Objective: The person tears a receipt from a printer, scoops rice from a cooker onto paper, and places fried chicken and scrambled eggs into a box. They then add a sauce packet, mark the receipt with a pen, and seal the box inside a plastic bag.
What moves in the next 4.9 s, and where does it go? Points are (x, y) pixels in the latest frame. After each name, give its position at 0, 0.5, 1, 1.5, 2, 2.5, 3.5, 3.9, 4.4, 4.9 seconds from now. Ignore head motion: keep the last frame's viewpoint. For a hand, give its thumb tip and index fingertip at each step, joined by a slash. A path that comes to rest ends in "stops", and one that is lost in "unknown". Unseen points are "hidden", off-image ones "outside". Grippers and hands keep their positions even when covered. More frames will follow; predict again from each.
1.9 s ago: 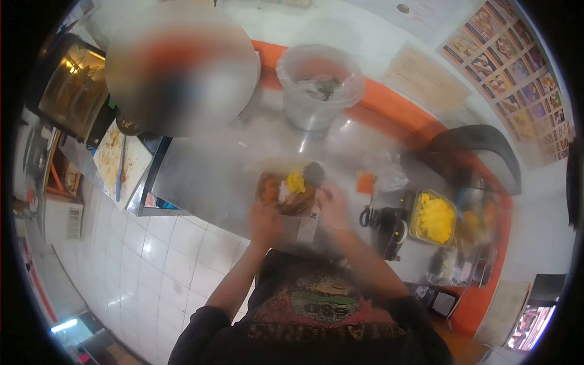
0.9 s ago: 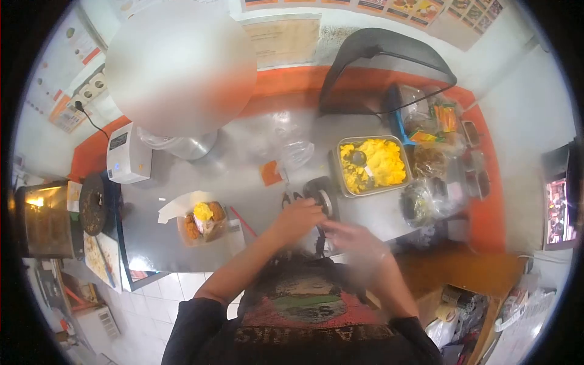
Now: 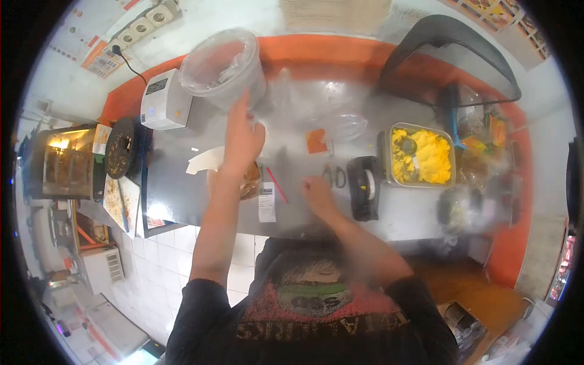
red pen: (276, 184) (294, 206) (280, 214) (300, 194) (306, 188) stops
left hand: (258, 127)/(255, 106) (243, 227)/(254, 218) (243, 227)/(252, 219) (235, 242)/(242, 238) (193, 182)/(190, 174) (214, 190)/(211, 189) (209, 195)/(208, 187) (212, 209)/(209, 186) (221, 208)/(231, 195) (240, 207)/(242, 185)
right hand: (304, 187)/(305, 185) (272, 208)/(274, 205) (266, 213)/(267, 210) (285, 202)/(290, 207) (251, 169)/(253, 160) (252, 184)/(257, 182) (248, 198)/(251, 177) (243, 209)/(247, 183) (253, 206)/(247, 187) (256, 204)/(253, 190)

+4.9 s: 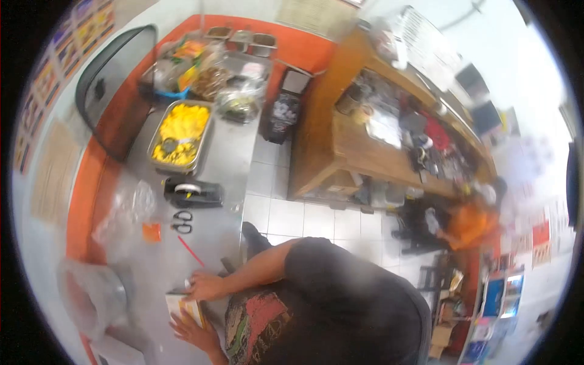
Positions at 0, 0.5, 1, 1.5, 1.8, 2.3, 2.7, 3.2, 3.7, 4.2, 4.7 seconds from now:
white and yellow paper food box: (185, 309) (183, 310) (184, 310) (182, 308) (173, 303) (179, 306) (166, 315) (171, 320) (171, 320) (170, 319) (196, 299)
small white printed receipt: (207, 290) (207, 290) (207, 290) (207, 290) (207, 290) (207, 290) (207, 290) (203, 287) (176, 330) (172, 330) (189, 308)
left hand: (202, 315)/(180, 309) (199, 314)/(179, 307) (199, 318)/(177, 307) (193, 318)/(170, 309) (186, 312)/(154, 311) (181, 315)/(150, 317) (180, 314)/(157, 319) (208, 295)/(206, 291) (183, 341)/(169, 336) (185, 332)/(170, 327) (212, 315)/(190, 309)
right hand: (198, 300)/(185, 300) (203, 206)/(198, 196) (204, 187)/(202, 181) (227, 193)/(226, 192) (201, 253)/(202, 253) (180, 293)/(185, 284) (204, 189)/(203, 178) (227, 192)/(229, 189) (175, 304)/(172, 301) (162, 302)/(153, 293) (274, 240)/(273, 239)

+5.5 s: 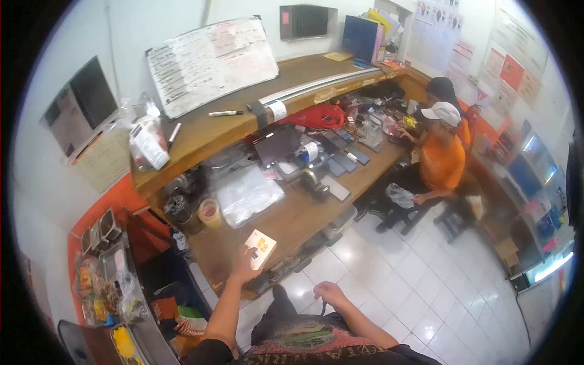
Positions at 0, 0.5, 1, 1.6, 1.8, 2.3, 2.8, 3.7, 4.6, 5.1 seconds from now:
white and yellow paper food box: (258, 249) (259, 233) stops
small white printed receipt: (255, 254) (255, 232) stops
clear plastic bag: (246, 194) (246, 194) (249, 193) (248, 196) (246, 193) (254, 185) (280, 215) (278, 201) (258, 216) (277, 227)
left hand: (261, 270)/(254, 249) (241, 200)/(240, 197) (236, 187)/(235, 192) (240, 196)/(239, 196) (235, 183)/(233, 185) (268, 177)/(267, 179) (277, 198)/(278, 197) (255, 217)/(256, 215) (273, 214)/(273, 216) (275, 222)/(272, 220)
right hand: (315, 290)/(314, 289) (313, 222)/(313, 223) (315, 201)/(315, 203) (317, 189)/(317, 191) (310, 185)/(310, 187) (272, 184)/(264, 190) (298, 181)/(292, 184) (298, 157)/(294, 163) (284, 200)/(284, 200) (290, 194)/(288, 196)

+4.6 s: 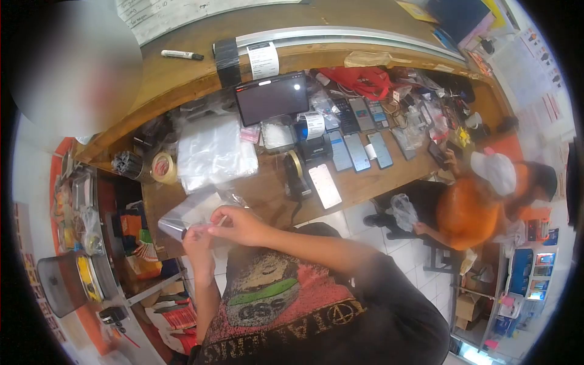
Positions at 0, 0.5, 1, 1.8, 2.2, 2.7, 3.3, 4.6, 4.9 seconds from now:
white and yellow paper food box: (204, 211) (204, 211) (204, 211) (204, 211) (204, 211) (204, 211) (204, 211) (206, 216) (206, 190)
small white printed receipt: (195, 222) (195, 222) (195, 222) (195, 222) (195, 222) (195, 222) hidden (196, 218) (201, 186)
clear plastic bag: (196, 214) (220, 228) (238, 231) (223, 221) (229, 221) (219, 217) (164, 201) (161, 231) (181, 227)
left hand: (206, 228)/(207, 230) (210, 234)/(210, 225) (215, 244)/(211, 243) (187, 240)/(192, 233) (201, 241)/(205, 247) (188, 235)/(181, 232) (150, 235)/(143, 226) (134, 244)/(138, 242) (156, 233)/(163, 242)
right hand: (213, 232)/(217, 225) (234, 211)/(232, 213) (250, 205)/(253, 200) (250, 191)/(248, 192) (250, 182)/(252, 188) (244, 193)/(251, 182) (219, 184)/(220, 180) (209, 229)/(197, 200) (207, 220)/(204, 171)

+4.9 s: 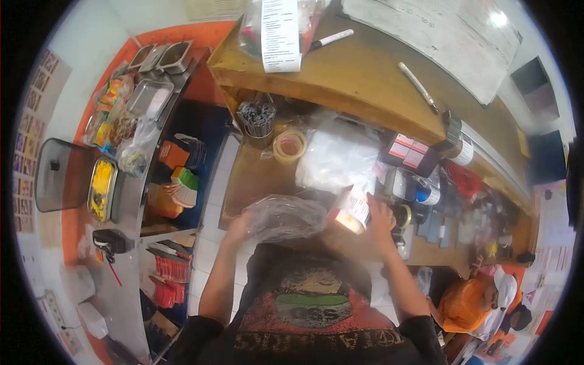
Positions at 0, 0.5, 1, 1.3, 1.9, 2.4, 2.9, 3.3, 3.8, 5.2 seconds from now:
white and yellow paper food box: (352, 209) (269, 208) (276, 211) (287, 215) (296, 213) (296, 213) (296, 213) (296, 213) (296, 213) (300, 208)
small white printed receipt: (357, 206) (273, 207) (269, 209) (277, 214) (285, 214) (285, 214) (285, 214) (285, 214) (285, 214) hidden
clear plastic bag: (285, 218) (286, 218) (281, 211) (284, 215) (313, 216) (324, 215) (318, 217) (309, 216) (290, 219) (290, 202)
small clear sauce packet: hidden hidden hidden hidden hidden hidden (454, 180) (274, 208) (260, 200) hidden
left hand: (249, 209)/(251, 221) (249, 202)/(257, 203) (258, 215)/(252, 212) (251, 211)/(244, 208) (273, 214)/(264, 213) (284, 215)/(279, 215) (281, 208)/(270, 204) (287, 225)/(284, 204) (265, 204)/(261, 188) (300, 204)/(304, 197)
right hand: (345, 239)/(368, 196) (278, 228)/(278, 191) (285, 228)/(282, 198) (315, 212)/(320, 206) (376, 214)/(374, 205) (437, 170)/(444, 168) (453, 185)/(453, 182) (292, 221)/(290, 219) (343, 232)/(348, 223) (381, 185)/(381, 179)

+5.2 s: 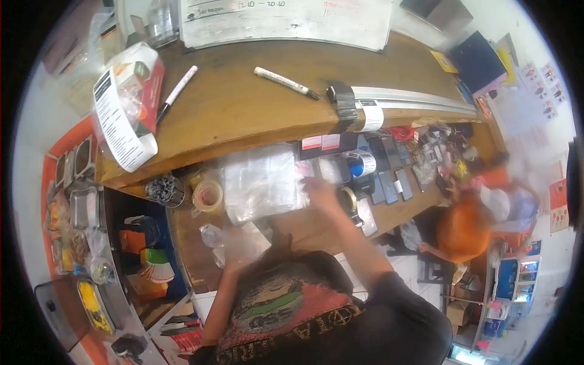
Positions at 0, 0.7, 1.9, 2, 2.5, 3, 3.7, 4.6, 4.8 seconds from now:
white and yellow paper food box: (248, 243) (264, 246) (281, 247) (279, 247) stops
clear plastic bag: (236, 243) (259, 248) (270, 245) (269, 245) (273, 242) stops
left hand: (247, 240)/(246, 232) (269, 247)/(265, 237) (276, 242)/(272, 235) (270, 248)/(266, 241) (273, 252)/(278, 248) (273, 245)/(277, 243) (271, 244)/(271, 240) stops
right hand: (304, 189)/(303, 182) (332, 159)/(333, 159) (277, 246)/(271, 238) (271, 242)/(267, 235) (266, 232)/(264, 236) (281, 234)/(278, 226) (277, 236)/(275, 224) (275, 239)/(271, 230) (275, 239)/(270, 232)

